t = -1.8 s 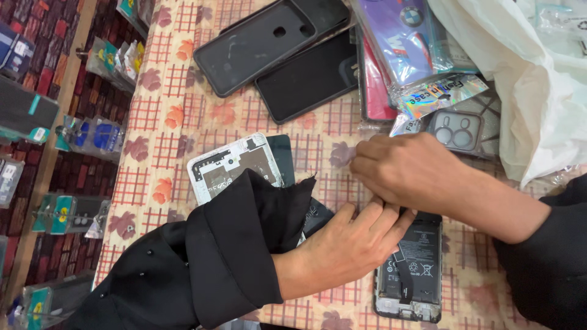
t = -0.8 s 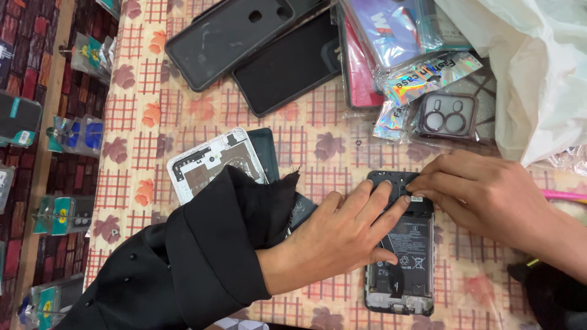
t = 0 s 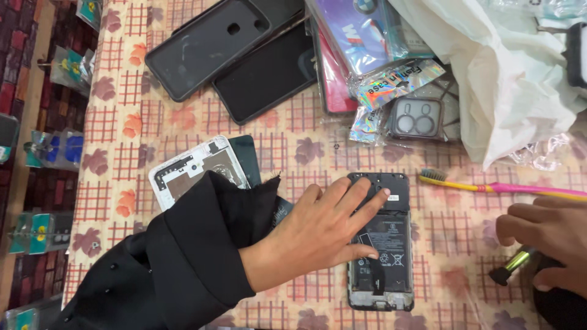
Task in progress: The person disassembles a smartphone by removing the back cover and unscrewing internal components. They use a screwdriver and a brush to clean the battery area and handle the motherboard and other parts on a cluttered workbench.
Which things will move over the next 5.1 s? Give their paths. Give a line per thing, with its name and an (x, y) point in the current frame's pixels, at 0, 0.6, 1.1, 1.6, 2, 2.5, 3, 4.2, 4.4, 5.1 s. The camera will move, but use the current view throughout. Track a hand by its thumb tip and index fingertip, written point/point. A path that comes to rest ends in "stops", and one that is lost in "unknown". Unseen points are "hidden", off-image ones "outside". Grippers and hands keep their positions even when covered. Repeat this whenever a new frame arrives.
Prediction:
green and black screwdriver: (518, 259) (528, 230) (476, 199) (487, 186) (456, 180) (437, 185) (446, 194) (449, 181) (448, 171) (431, 185)
left hand: (373, 255)/(381, 191) (376, 249)/(386, 186) (376, 249)/(390, 191) (373, 246)/(388, 193) (372, 244)/(389, 202) (374, 247)/(391, 203) (377, 248)/(389, 199) (367, 222)/(376, 175) stops
right hand: (546, 285)/(508, 246) (525, 240)/(527, 221) (457, 220)/(513, 199) (442, 198)/(529, 170) (424, 188)/(489, 165) (424, 195)/(454, 179) (409, 198)/(424, 179) (427, 194)/(453, 160) (427, 192)/(461, 159) (414, 199)/(455, 185)

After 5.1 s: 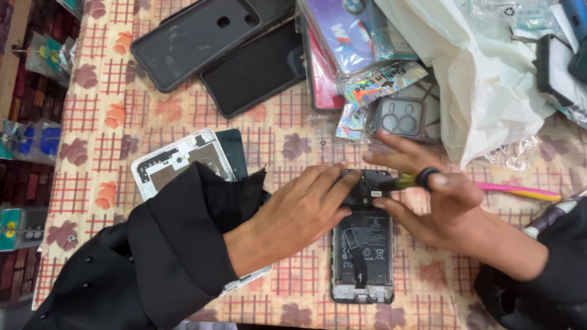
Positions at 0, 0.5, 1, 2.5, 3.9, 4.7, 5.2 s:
green and black screwdriver: (404, 182) (416, 180) (417, 192) (414, 173) (412, 185) stops
left hand: (346, 216)/(353, 172) (343, 216)/(353, 174) (340, 213)/(355, 173) (340, 212)/(353, 173) (325, 206)/(354, 172) (323, 204)/(354, 172) (326, 200)/(356, 174)
right hand: (389, 198)/(425, 182) (401, 194)/(434, 175) (400, 204)/(449, 186) (397, 190)/(445, 167) (403, 197)/(440, 184) (398, 205)/(441, 189) (384, 193)/(442, 178)

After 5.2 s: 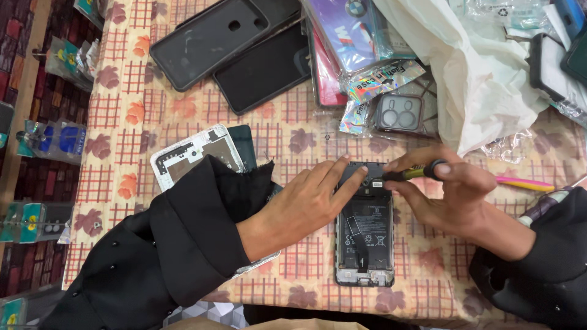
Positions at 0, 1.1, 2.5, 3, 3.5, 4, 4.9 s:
green and black screwdriver: (410, 173) (469, 157) (457, 217) (447, 222) (430, 221) (415, 215) (400, 203)
black motherboard cover plate: (369, 179) (373, 173) (289, 132) stops
left hand: (331, 190)/(359, 165) (346, 178)/(359, 160) (333, 218)/(335, 182) (335, 220)/(348, 180) (334, 222)/(346, 182) (333, 223)/(344, 182) (339, 227)/(350, 141)
right hand: (386, 181)/(440, 163) (435, 167)/(539, 160) (413, 203)/(405, 205) (405, 212)/(393, 207) (384, 209)/(388, 201) (380, 209)/(372, 204) (369, 196)/(368, 176)

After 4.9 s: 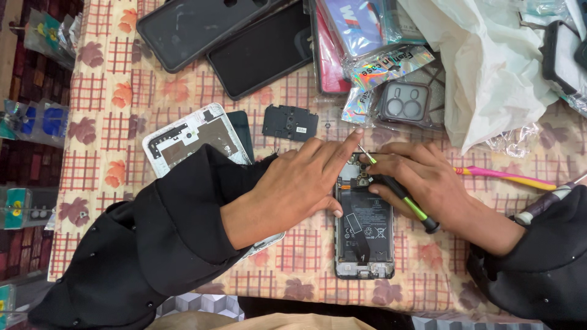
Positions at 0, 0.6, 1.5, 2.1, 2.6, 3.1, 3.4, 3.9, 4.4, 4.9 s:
green and black screwdriver: (405, 197) (417, 180) (454, 183) (440, 185) (446, 165) (454, 146) stops
yellow and pink toothbrush: (479, 171) (479, 171) (479, 171) (479, 171) (479, 171) (477, 175) (478, 159) (420, 174) (416, 170) (421, 170)
phone motherboard: (358, 171) (363, 170) (294, 105) (279, 84) (288, 94) stops
left hand: (340, 219)/(356, 130) (340, 214)/(351, 152) (304, 113)/(296, 102) (302, 121)/(306, 108) (355, 237)/(361, 181) (351, 219)/(356, 205) (351, 228)/(354, 205) (359, 255)/(343, 230) (348, 238)/(340, 225) (352, 252)/(335, 230)
right hand: (372, 188)/(372, 168) (373, 177)/(372, 150) (416, 161)/(429, 150) (463, 165)/(441, 152) (468, 157)/(465, 139) (464, 192)/(471, 165) (479, 164)/(471, 152) (449, 184)/(429, 174) stops

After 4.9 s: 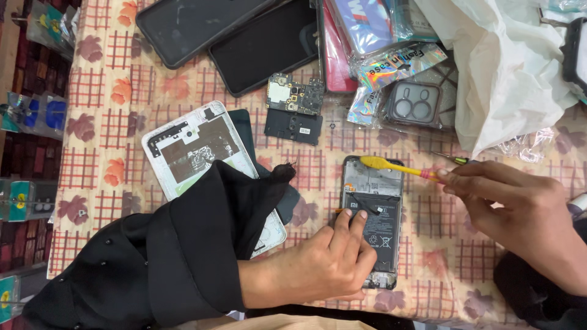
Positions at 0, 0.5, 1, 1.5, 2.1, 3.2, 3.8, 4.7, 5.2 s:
yellow and pink toothbrush: (436, 176) (423, 182) (434, 172) (469, 185) (465, 163) (450, 191) (447, 176) (448, 174) (439, 180)
left hand: (359, 258)/(342, 235) (348, 244)/(342, 232) (350, 238)/(340, 232) (351, 240)/(342, 229) (352, 238)/(342, 230) (353, 240)/(344, 229) (349, 244)/(346, 225) (348, 241)/(344, 225) (348, 238)/(347, 222)
right hand: (462, 190)/(444, 179) (447, 188)/(428, 177) (464, 188)/(444, 180) (484, 195)/(463, 191) (497, 175)/(480, 168) (456, 204)/(440, 193) (453, 189)/(435, 184) (456, 182)/(442, 173) (455, 189)/(440, 184)

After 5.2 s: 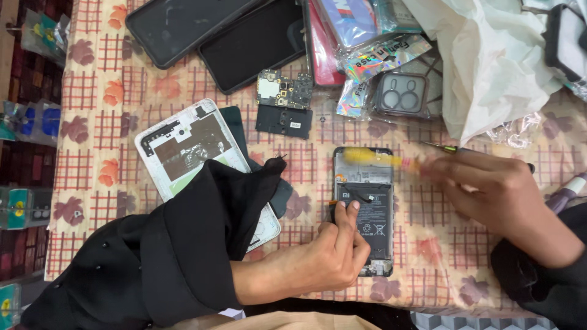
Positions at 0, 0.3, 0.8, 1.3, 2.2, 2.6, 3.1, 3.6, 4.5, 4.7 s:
yellow and pink toothbrush: (419, 166) (446, 178) (464, 160) (446, 163) (458, 156) (451, 167) (429, 169) (418, 166) (411, 163) (428, 162)
right hand: (446, 176)/(430, 172) (456, 188)/(446, 177) (470, 162)/(460, 157) (469, 175)/(458, 159) (478, 168)/(470, 154) (461, 182)/(457, 166) (446, 179)/(437, 177) (450, 172)/(437, 178) (431, 171)/(417, 162) (446, 171)/(431, 164)

